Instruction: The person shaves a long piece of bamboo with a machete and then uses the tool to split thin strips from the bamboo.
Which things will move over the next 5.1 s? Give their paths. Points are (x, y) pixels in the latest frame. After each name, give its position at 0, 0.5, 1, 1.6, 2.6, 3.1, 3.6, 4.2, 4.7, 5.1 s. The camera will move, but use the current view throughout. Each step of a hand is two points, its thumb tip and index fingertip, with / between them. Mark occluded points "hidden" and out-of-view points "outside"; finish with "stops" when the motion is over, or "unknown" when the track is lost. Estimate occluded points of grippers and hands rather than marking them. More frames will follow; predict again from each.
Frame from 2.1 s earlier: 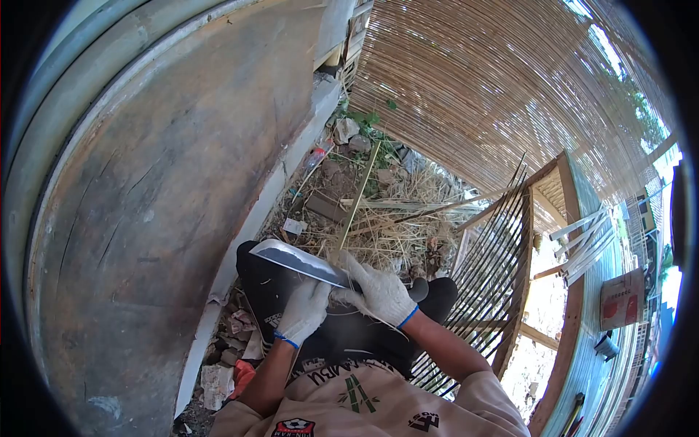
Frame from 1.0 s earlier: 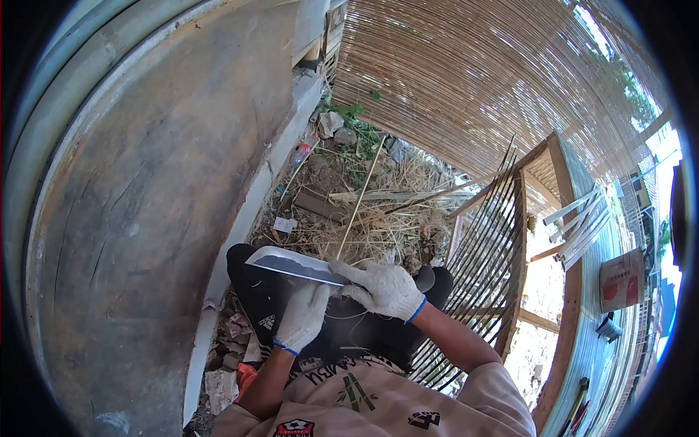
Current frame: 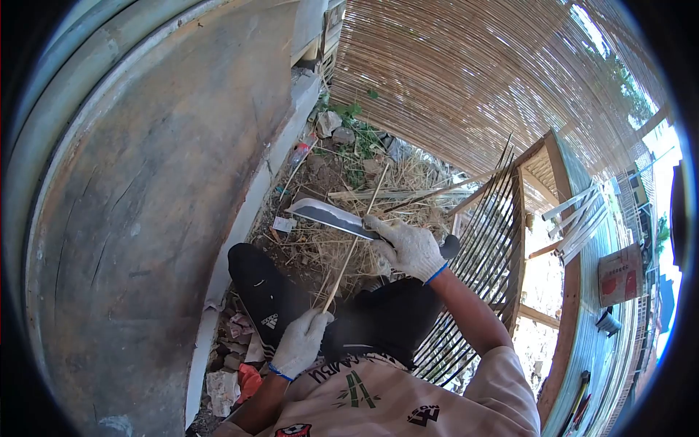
machete: (352, 225) (362, 220) (322, 269) (393, 198) (338, 245) (376, 195) (358, 217) (317, 260) (345, 212) (391, 164)
long bamboo strip: (337, 282) (338, 258) (339, 256) (328, 276) (340, 269) (343, 287) (326, 268) (331, 265) (331, 282) (332, 295)
left hand: (324, 318)/(328, 320) (324, 301)/(320, 302) (329, 289)/(338, 292) (315, 314)/(320, 319) (328, 308)/(326, 306) (323, 334)/(321, 332) (313, 309)/(326, 313) (319, 300)/(332, 305) (312, 327)/(325, 332) (301, 353)/(313, 357)
right hand: (380, 239)/(375, 213) (385, 249)/(393, 214) (348, 289)/(338, 259) (404, 228)/(403, 201) (365, 267)/(357, 238) (395, 220)/(393, 194) (380, 247)/(385, 212) (345, 280)/(336, 249) (369, 234)/(365, 206) (407, 190)/(409, 170)

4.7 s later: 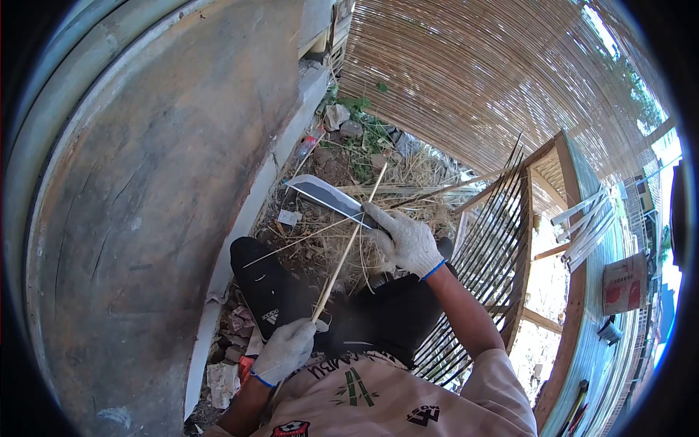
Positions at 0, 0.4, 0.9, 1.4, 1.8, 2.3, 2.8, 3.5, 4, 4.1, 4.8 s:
machete: (349, 209) (398, 160) (314, 269) (327, 246) (358, 202) (406, 175) (308, 276) (349, 253) (311, 279) (314, 273) (341, 226)
long bamboo strip: (333, 280) (334, 293) (334, 261) (334, 270) (338, 283) (309, 266) (321, 254) (320, 255) (315, 256) (319, 255) (328, 276)
left hand: (312, 325)/(325, 331) (300, 351)/(312, 355) (320, 296)/(331, 302) (320, 307)/(330, 312) (313, 329)/(321, 332) (293, 314)/(310, 322) (312, 279)/(324, 297) (313, 279)/(325, 287) (307, 274)/(315, 285) (310, 273)/(318, 285) (317, 292)/(326, 307)
right hand: (374, 232)/(370, 203) (414, 188)/(416, 167) (345, 288)/(334, 255) (357, 266)/(348, 234) (380, 226)/(378, 198) (416, 200)/(423, 177) (340, 300)/(330, 263) (361, 294)/(350, 273) (330, 305)/(333, 278) (331, 298)/(340, 272) (355, 245)/(363, 233)

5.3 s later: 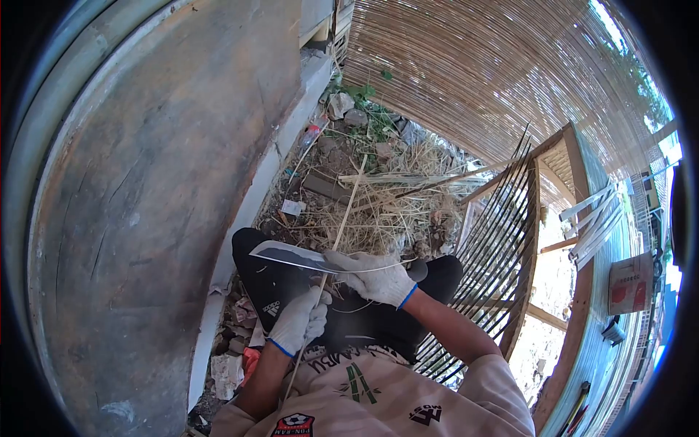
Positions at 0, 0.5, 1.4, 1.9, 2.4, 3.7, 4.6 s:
machete: (317, 261) (325, 245) (323, 256) (339, 220) (409, 172) (414, 181) (312, 272)
long bamboo strip: (330, 262) (328, 271) (332, 246) (331, 270) (323, 294) (313, 281) (322, 258)
left hand: (316, 286)/(326, 301) (312, 298)/(322, 314) (322, 280)/(329, 291) (320, 296)/(323, 309) (299, 341)/(303, 351) (303, 319)/(308, 331) (309, 295)/(314, 307)
right hand: (341, 280)/(330, 251) (355, 256)/(344, 231) (350, 274)/(344, 241) (361, 246)/(354, 221) (409, 191)/(412, 177) (419, 207)/(429, 182) (337, 287)/(326, 258)

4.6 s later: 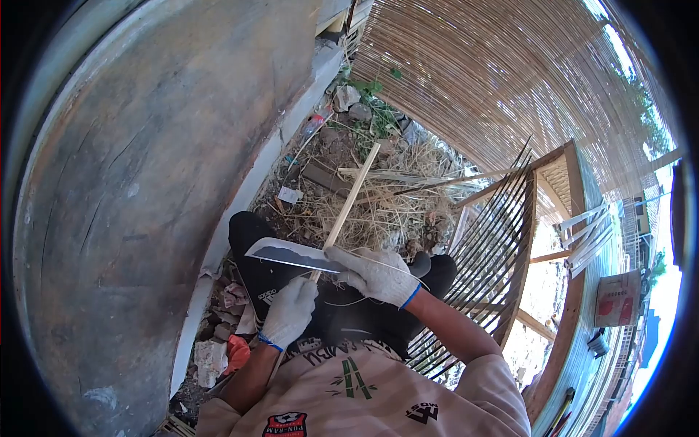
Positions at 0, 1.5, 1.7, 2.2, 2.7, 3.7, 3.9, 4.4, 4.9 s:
machete: (317, 260) (338, 248) (344, 230) (390, 181) (374, 204) (372, 197) (393, 179) (402, 185) (342, 236)
long bamboo strip: (327, 247) (341, 255) (339, 256) (344, 271) (341, 247) (349, 256) (349, 267) (331, 264) (344, 254)
left hand: (311, 283)/(314, 296) (324, 292)/(326, 306) (321, 294)/(323, 309) (316, 315)/(317, 327) (323, 284)/(326, 298) (329, 291)/(331, 305) (324, 305)/(326, 320) (308, 302)/(312, 317) (322, 286)/(325, 303)
right hand: (341, 277)/(332, 247) (364, 268)/(357, 237) (369, 253)/(364, 223) (410, 206)/(406, 182) (397, 232)/(399, 201) (395, 226)/(392, 197) (411, 207)/(411, 181) (418, 212)/(426, 186) (367, 264)/(363, 232)

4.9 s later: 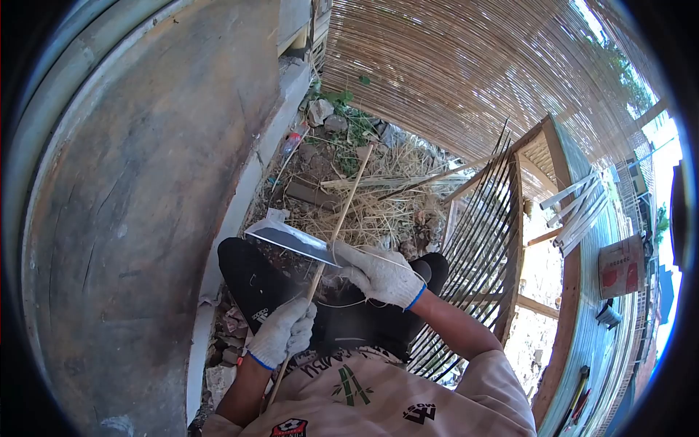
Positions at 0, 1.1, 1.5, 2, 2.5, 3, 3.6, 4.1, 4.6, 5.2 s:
machete: (317, 250) (385, 164) (320, 244) (332, 222) (362, 185) (328, 239) (328, 227) (367, 183) (396, 213) (350, 277)
long bamboo strip: (321, 267) (320, 299) (316, 267) (323, 279) (321, 299) (317, 267) (320, 272) (321, 288) (258, 236) (207, 148)
left hand: (304, 300)/(309, 316) (290, 343)/(296, 359) (295, 305)/(301, 318) (299, 317)/(302, 334) (291, 338)/(293, 354) (301, 310)/(305, 323) (303, 317)/(307, 330) (296, 336)/(299, 348) (248, 282)/(246, 281) (218, 147)/(222, 142)
right hand: (345, 274)/(337, 243) (398, 191)/(401, 171) (350, 267)/(344, 230) (360, 247)/(354, 218) (384, 211)/(383, 186) (353, 259)/(348, 223) (357, 250)/(351, 224) (387, 209)/(385, 184) (392, 216)/(388, 224) (351, 282)/(345, 283)

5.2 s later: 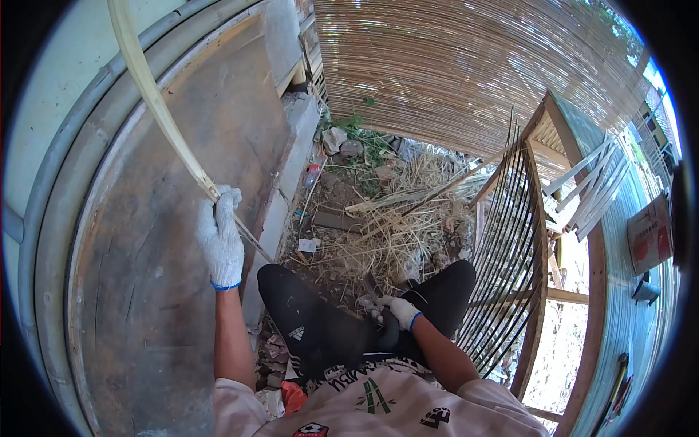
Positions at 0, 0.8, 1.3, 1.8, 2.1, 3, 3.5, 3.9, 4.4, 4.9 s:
machete: (377, 295) (372, 285) (364, 275) (286, 270) (276, 281) (306, 268) (305, 268) (301, 268) (315, 276) (328, 267)
long bamboo strip: (216, 199) (265, 230) (263, 242) (295, 238) (314, 237) (308, 242) (293, 242) (287, 242) (301, 255) (316, 253)
left hand: (225, 197)/(229, 191) (253, 216)/(221, 199) (143, 259)/(134, 217) (156, 293)/(207, 295) (172, 318)/(226, 312) (172, 332)/(219, 325) (167, 336)/(210, 326) (174, 322)/(210, 309) (193, 344)/(233, 334) (232, 290)/(226, 307)
right hand: (378, 299)/(373, 301) (377, 297)/(368, 298) (367, 299)/(361, 283) (317, 306)/(312, 293) (313, 311)/(308, 298) (333, 298)/(331, 296) (331, 292)/(332, 293) (324, 299)/(324, 291) (342, 305)/(340, 292) (348, 298)/(348, 297)

